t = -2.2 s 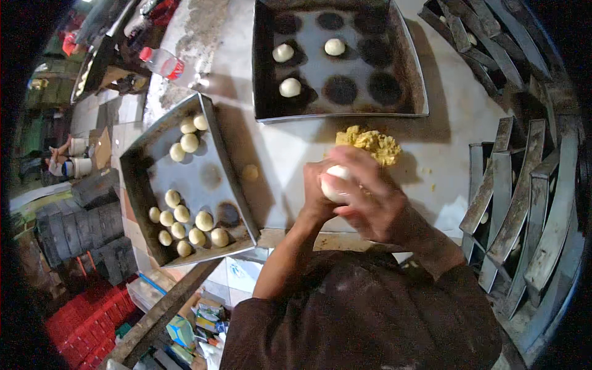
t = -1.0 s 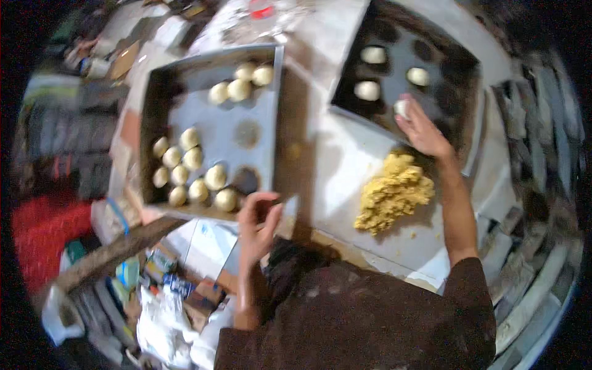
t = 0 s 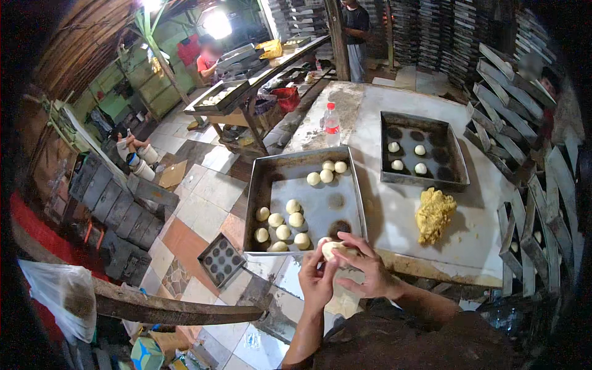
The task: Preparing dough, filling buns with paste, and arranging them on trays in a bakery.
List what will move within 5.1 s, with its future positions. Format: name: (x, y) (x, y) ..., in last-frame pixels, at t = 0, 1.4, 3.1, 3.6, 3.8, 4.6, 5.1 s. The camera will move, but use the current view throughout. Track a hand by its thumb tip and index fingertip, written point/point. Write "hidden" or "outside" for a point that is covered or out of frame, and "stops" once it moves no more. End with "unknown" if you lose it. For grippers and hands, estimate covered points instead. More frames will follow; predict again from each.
white dough ball: (337, 252) (414, 218) (376, 242) (425, 202) (420, 216) (445, 170) (446, 172)
white dough ball: (314, 179) (314, 179) (314, 179) (314, 179) (314, 179) (314, 179) (379, 221)
left hand: (338, 260)/(326, 242) (416, 212)/(414, 209) (371, 247)/(383, 235) (459, 191)/(447, 183) (437, 204)/(431, 205) (302, 185)/(292, 195) (383, 232)/(359, 201)
right hand: (339, 278)/(337, 251) (452, 203)/(446, 201) (387, 242)/(390, 228) (448, 194)/(444, 191) (454, 186)/(450, 175) (441, 168)/(441, 156) (381, 223)/(377, 217)

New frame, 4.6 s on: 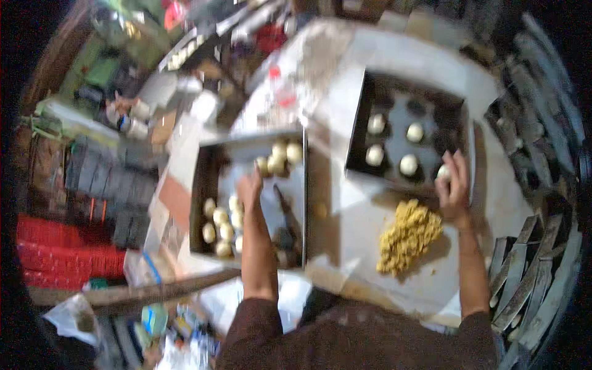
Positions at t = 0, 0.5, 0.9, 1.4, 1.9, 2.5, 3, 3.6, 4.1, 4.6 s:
white dough ball: (261, 166) (319, 251) (263, 310) (319, 280) (367, 244) (379, 245) (256, 308) (210, 334) (232, 292) (346, 193)
left hand: (257, 169)/(250, 178) (309, 278)/(280, 240) (248, 325)/(240, 304) (303, 284)/(318, 281) (369, 246)/(375, 231) (376, 249)/(382, 233) (250, 327)/(253, 291) (203, 348)/(201, 329) (244, 313)/(217, 266) (358, 214)/(351, 196)
right hand: (436, 180)/(441, 160) (307, 270)/(309, 255) (241, 325)/(245, 307) (322, 276)/(322, 269) (397, 248)/(401, 242) (396, 262)/(399, 246) (264, 327)/(261, 322) (211, 346)/(206, 339) (234, 307)/(234, 295) (340, 193)/(340, 181)

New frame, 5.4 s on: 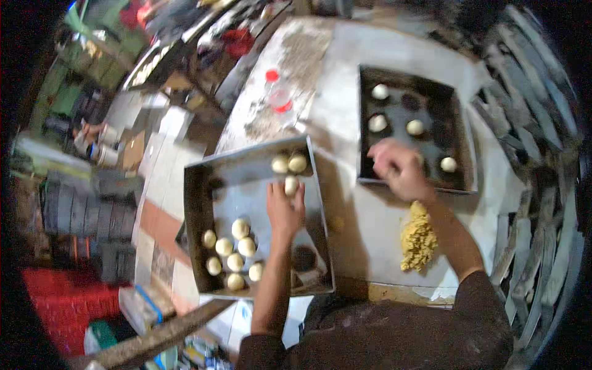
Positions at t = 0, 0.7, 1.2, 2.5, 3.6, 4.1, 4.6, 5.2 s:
white dough ball: (291, 185) (297, 359) (364, 303) (387, 258) (270, 365) (332, 302) (394, 195) (414, 94)
left hand: (299, 192)/(287, 187) (296, 364)/(284, 346) (350, 304)/(365, 294) (388, 258)/(392, 249) (292, 364)/(265, 358) (362, 317)/(296, 277) (404, 198)/(400, 191) (282, 209)/(277, 206)
right hand: (375, 164)/(374, 156) (295, 352)/(294, 339) (389, 278)/(386, 268) (404, 268)/(403, 253) outside (352, 318)/(358, 310) (414, 198)/(413, 178) (414, 95)/(413, 81)

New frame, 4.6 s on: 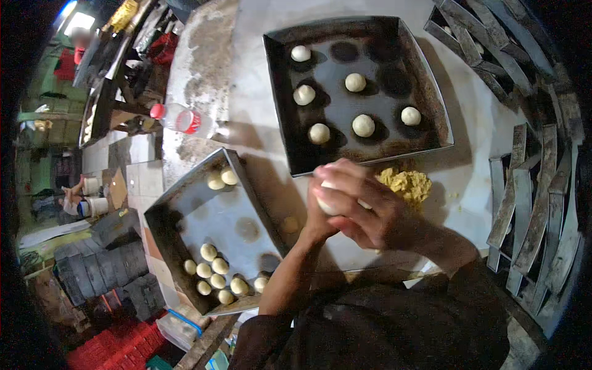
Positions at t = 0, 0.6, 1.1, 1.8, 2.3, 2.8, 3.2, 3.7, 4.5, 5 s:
white dough ball: (331, 197) (351, 45) (346, 47) stops
white dough ball: (209, 252) (209, 252) (267, 275) (284, 341) (326, 273) (362, 235) (324, 286) outside (281, 369) (385, 209)
left hand: (350, 191)/(345, 183) (233, 231)/(229, 228) (274, 277)/(247, 266) (295, 343)/(294, 322) (318, 276)/(330, 258) (359, 238)/(358, 218) (334, 291)/(309, 269) outside outside/(249, 347) (403, 209)/(399, 201)
right hand: (341, 214)/(332, 192) (349, 47)/(344, 30) (295, 282)/(291, 262) (287, 341)/(286, 330) (378, 242)/(379, 234) (381, 240)/(375, 230) (336, 298)/(339, 278) outside (304, 366)/outside (383, 226)/(380, 204)

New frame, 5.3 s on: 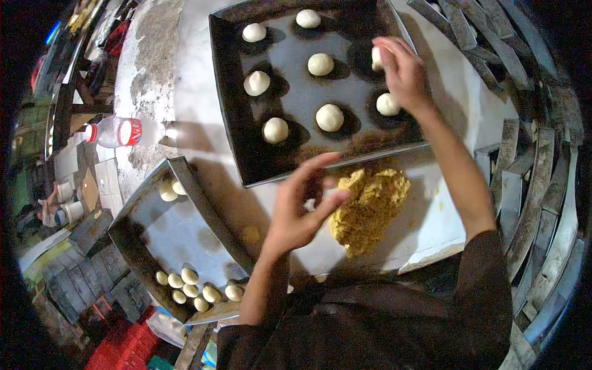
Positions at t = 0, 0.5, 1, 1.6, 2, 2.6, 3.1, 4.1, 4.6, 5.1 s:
white dough ball: (168, 191) (175, 177) (204, 259) (269, 369) (300, 312) (312, 249) (307, 290) outside outside (352, 167)
left hand: (345, 196)/(333, 159) (181, 175)/(168, 184) (215, 269)/(187, 261) outside/(262, 369) (299, 317)/(309, 302) (311, 258)/(305, 233) (305, 305)/(295, 277) outside outside/(290, 367) (378, 169)/(369, 159)
right hand: (380, 64)/(378, 56) (398, 122)/(394, 95) (294, 298)/(285, 285) outside/(265, 366) (308, 306)/(302, 295) (362, 220)/(354, 216) (339, 300)/(332, 288) outside outside (365, 178)/(351, 157)

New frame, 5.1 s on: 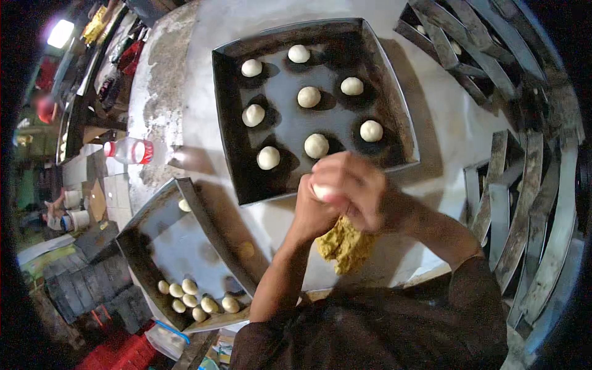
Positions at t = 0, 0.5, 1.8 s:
white dough ball: (324, 190) (339, 46) hidden
left hand: (352, 191)/(345, 182) (225, 179)/(210, 166) unknown
right hand: (329, 199)/(318, 181) (339, 50)/(342, 24) unknown

